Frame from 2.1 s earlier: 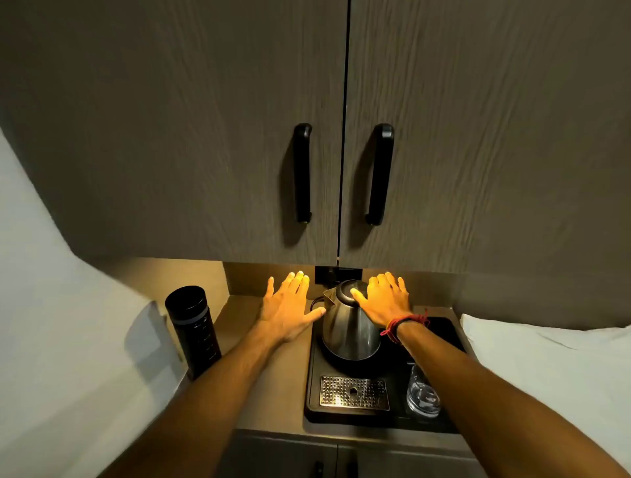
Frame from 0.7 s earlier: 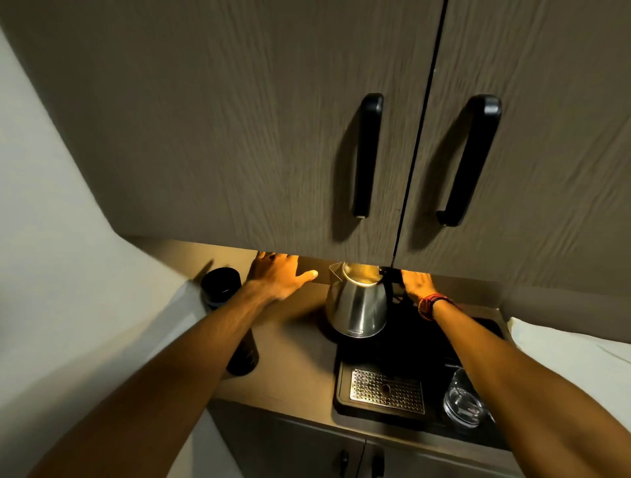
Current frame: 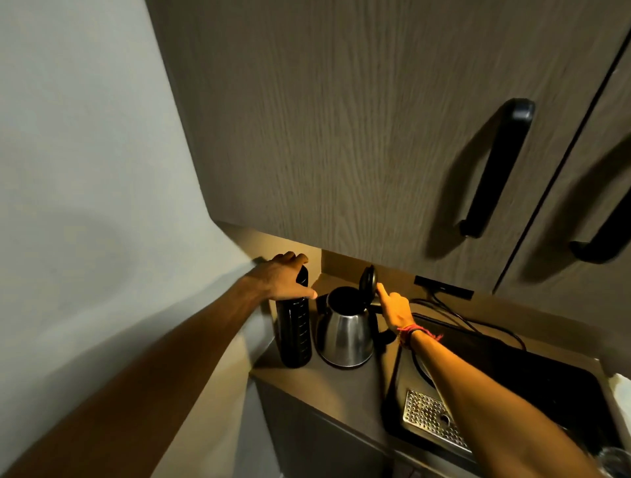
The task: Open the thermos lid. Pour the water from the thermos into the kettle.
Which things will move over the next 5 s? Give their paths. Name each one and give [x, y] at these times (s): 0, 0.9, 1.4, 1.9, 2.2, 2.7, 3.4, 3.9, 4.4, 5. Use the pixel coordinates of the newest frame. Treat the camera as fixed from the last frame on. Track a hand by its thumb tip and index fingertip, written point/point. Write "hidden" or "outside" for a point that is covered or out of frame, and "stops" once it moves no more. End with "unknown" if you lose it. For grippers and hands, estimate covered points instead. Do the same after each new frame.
tall black thermos: [294, 325] [294, 325] [294, 325] [294, 320] [298, 315] [297, 317] [289, 309] [289, 309] [291, 308] [302, 323]
round black thermos lid: [294, 275] [329, 352] [346, 391] stops
left hand: [312, 296]/[305, 260] [373, 370]/[355, 335] [365, 368]/[352, 334] [311, 326]/[284, 297] [321, 318]/[301, 291] [320, 326]/[305, 290] [316, 328]/[304, 291] [315, 327]/[304, 292] [316, 325]/[306, 290] [321, 328]/[303, 296]
right hand: [375, 287]/[379, 305] [378, 287]/[391, 268] [378, 288]/[392, 270] [377, 288]/[391, 271] [377, 287]/[393, 269] [377, 286]/[395, 268] [377, 286]/[397, 268] [378, 286]/[397, 268] [377, 286]/[396, 269] [370, 294]/[370, 284]

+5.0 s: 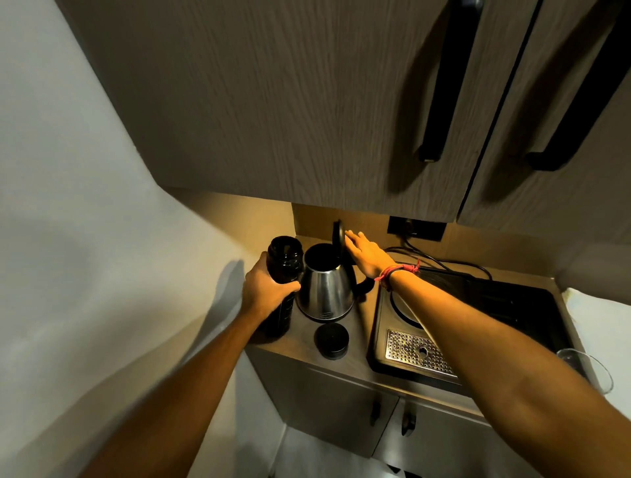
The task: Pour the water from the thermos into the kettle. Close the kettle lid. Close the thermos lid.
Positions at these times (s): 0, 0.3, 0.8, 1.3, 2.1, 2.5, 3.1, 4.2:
stainless steel electric kettle: [326, 284] [326, 284] [326, 284] [326, 284] [326, 284] [326, 284] [326, 284] [345, 273]
tall black thermos: [280, 284] [269, 283] [268, 281] [268, 281] [268, 281] [268, 281] [269, 286] [269, 277]
round black thermos lid: [331, 339] [331, 339] [331, 339] [331, 339] [294, 271] [260, 238] [255, 244] [260, 242]
left hand: [299, 285]/[278, 257] [287, 284]/[258, 258] [329, 257]/[313, 233] [329, 276]/[313, 244] [266, 316]/[244, 296] [263, 298]/[237, 276] [265, 289]/[250, 281] [362, 266]/[342, 221]
right hand: [344, 246]/[343, 237] [322, 249]/[334, 254] [328, 259]/[328, 240] [328, 263]/[330, 243] [278, 287]/[290, 252] [249, 260]/[247, 226] [244, 271]/[245, 226] [389, 245]/[385, 245]

